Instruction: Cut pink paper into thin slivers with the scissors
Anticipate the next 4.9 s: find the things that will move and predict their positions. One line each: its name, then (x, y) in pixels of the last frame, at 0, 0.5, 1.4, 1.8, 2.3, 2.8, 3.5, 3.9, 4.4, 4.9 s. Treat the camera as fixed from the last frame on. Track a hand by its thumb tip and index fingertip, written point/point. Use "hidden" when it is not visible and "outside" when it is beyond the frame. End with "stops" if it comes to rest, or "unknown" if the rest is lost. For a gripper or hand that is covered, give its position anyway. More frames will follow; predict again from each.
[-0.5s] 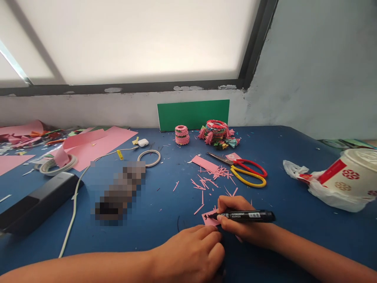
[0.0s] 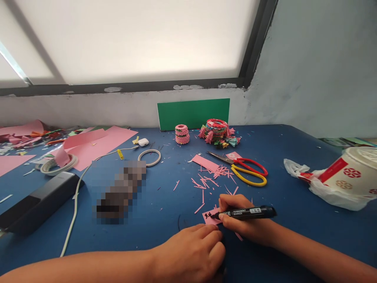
black permanent marker: (246, 213) (246, 209) (235, 198) (233, 196) (234, 197) (231, 199) (231, 205) (230, 205) (228, 203) (227, 203)
black marker cap: hidden hidden (212, 232) (206, 220) (204, 219) (203, 217) (203, 221) (202, 223) (203, 213) (200, 214)
left hand: (226, 272)/(219, 259) (226, 273)/(218, 259) (222, 244)/(220, 232) (219, 226)/(216, 227) (218, 221)/(213, 228) (216, 219)/(213, 226) (216, 224)/(214, 230) (218, 224)/(215, 232) (213, 211)/(215, 224) (215, 215)/(212, 222)
right hand: (222, 216)/(228, 219) (223, 211)/(230, 214) (230, 197)/(234, 184) (238, 203)/(240, 194) (236, 204)/(237, 190) (235, 202)/(236, 192) (232, 208)/(231, 204) (234, 210)/(232, 205) (232, 206)/(222, 204) (229, 204)/(218, 187)

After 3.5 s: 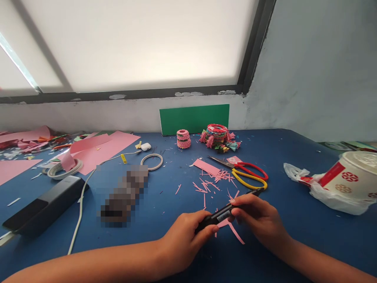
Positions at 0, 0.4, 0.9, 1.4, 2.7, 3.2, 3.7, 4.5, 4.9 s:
black permanent marker: (232, 208) (231, 208) (229, 207) (228, 208) (234, 205) (233, 196) (264, 203) (258, 248) (257, 251)
black marker cap: (205, 224) (204, 226) (205, 216) (202, 217) (202, 206) (202, 202) (202, 202) (206, 231) (205, 236)
left hand: (218, 227)/(216, 233) (219, 227)/(216, 235) (214, 214)/(216, 227) (216, 217)/(214, 225) (202, 193)/(204, 214) (203, 193)/(205, 206) (212, 210)/(209, 200) (218, 242)/(218, 233) (212, 245)/(216, 231)
right hand: (232, 211)/(232, 207) (234, 212)/(233, 208) (232, 209)/(223, 207) (230, 207)/(219, 190) (229, 209)/(221, 197) (229, 189)/(224, 179) (241, 191)/(231, 196) (234, 250)/(228, 246) (226, 250)/(223, 244)

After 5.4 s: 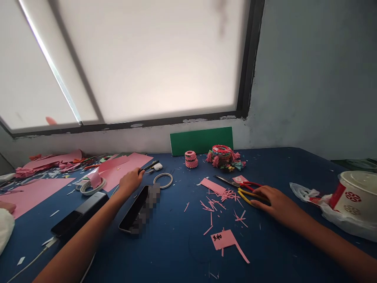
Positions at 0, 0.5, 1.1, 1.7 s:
black permanent marker: (146, 168) (152, 168) (155, 176) (155, 176)
scissors with red and yellow handles: (243, 189) (243, 188) (249, 175) (258, 175)
left hand: (146, 168)/(144, 170) (161, 174)/(159, 175) (209, 189)/(212, 182) (214, 187)/(212, 180)
right hand: (250, 199)/(251, 195) (251, 193)/(252, 192) (260, 184)/(260, 182) (255, 183)/(256, 179)

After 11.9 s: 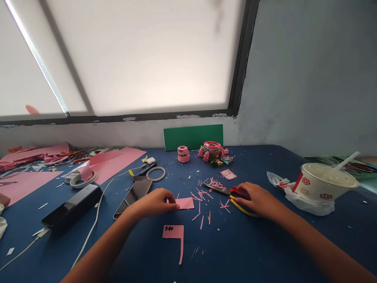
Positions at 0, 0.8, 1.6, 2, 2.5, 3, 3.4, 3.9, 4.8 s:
rectangular pink paper strip: (183, 204) (186, 200) (205, 206) (206, 205) (206, 205) (193, 183) (193, 175) (196, 179) (196, 181)
left hand: (178, 205)/(176, 207) (190, 209)/(187, 204) (210, 208)/(210, 216) (210, 208)/(209, 212) (210, 207)/(208, 212) (194, 186)/(195, 190) (195, 178)/(195, 180) (197, 182)/(198, 185) (197, 184)/(198, 188)
right hand: (235, 197)/(236, 193) (224, 198)/(227, 192) (217, 203)/(227, 203) (219, 201)/(230, 202) (220, 201)/(230, 203) (226, 194)/(231, 195) (223, 202)/(229, 201) (223, 203)/(229, 202) (226, 202)/(226, 208)

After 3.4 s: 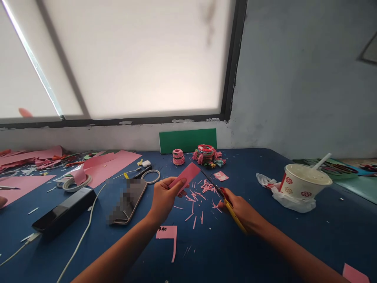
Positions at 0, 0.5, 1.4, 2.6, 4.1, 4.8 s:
rectangular pink paper strip: (186, 177) (189, 181) (189, 183) stops
left hand: (187, 179)/(188, 182) (189, 183)/(190, 187) (189, 185)/(190, 189) stops
right hand: (214, 203)/(220, 202) (214, 203)/(220, 203) (217, 202)/(217, 209) (213, 207)/(222, 209) stops

